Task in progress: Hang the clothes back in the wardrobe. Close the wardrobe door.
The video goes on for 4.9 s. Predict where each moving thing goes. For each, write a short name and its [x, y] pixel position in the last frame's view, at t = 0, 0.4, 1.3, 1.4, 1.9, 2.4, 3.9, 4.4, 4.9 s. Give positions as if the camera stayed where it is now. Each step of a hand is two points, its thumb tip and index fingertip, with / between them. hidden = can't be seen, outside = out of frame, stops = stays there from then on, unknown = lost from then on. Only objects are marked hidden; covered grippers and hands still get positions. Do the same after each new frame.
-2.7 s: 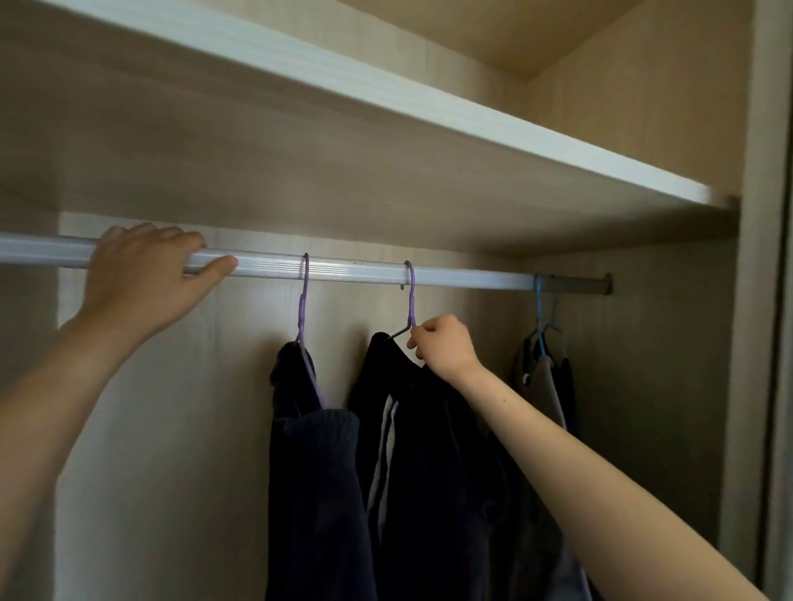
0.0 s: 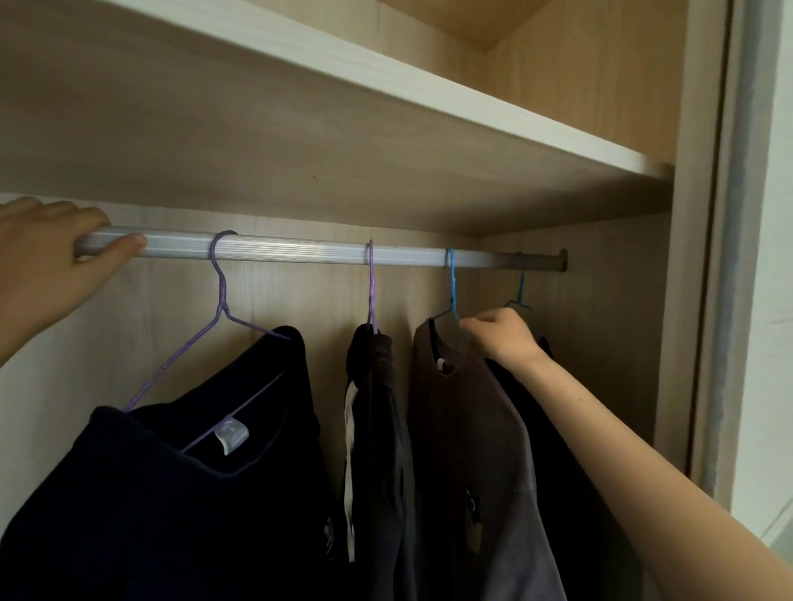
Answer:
black drawstring pants on purple hanger: [377, 459] [377, 459] [387, 464] [387, 461] [399, 472] outside outside outside hidden
gray-brown sweatshirt on blue hanger: [477, 471] [486, 475] [493, 504] [493, 504] [493, 504] [493, 504] [493, 504] [493, 504] hidden
white sliding wardrobe door: [763, 335] [763, 335] [763, 335] [763, 335] [763, 335] [763, 335] outside outside outside
right hand: [464, 319]/[468, 339] [484, 335]/[475, 327] [382, 333]/[372, 349] [385, 333]/[374, 344] [390, 335]/[382, 347] [331, 551]/[321, 499] outside outside outside

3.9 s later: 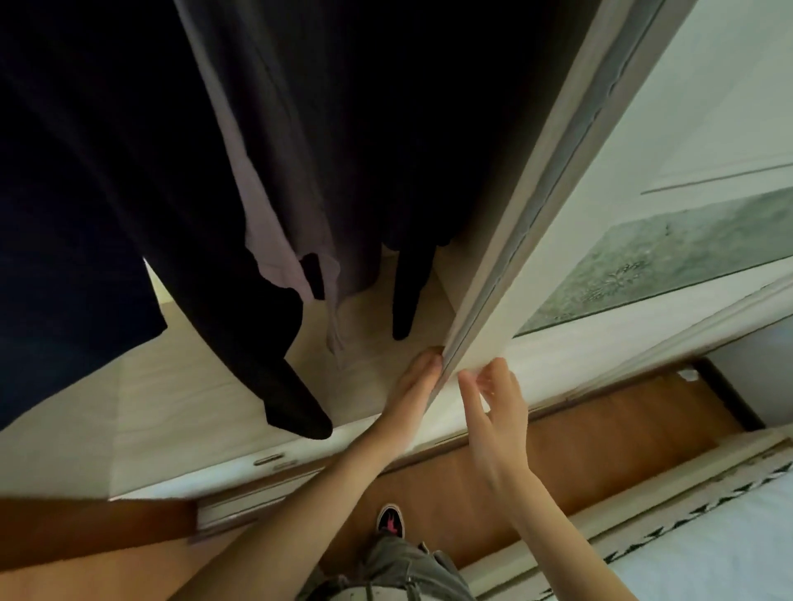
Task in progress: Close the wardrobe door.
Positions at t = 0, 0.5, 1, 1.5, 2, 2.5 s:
white sliding wardrobe door: [669, 248] [436, 310] outside outside hidden hidden
left hand: [439, 361]/[449, 356] [298, 406]/[304, 381] outside outside outside outside
right hand: [463, 373]/[470, 384] [337, 424]/[354, 420] [157, 491]/[165, 483] outside outside outside

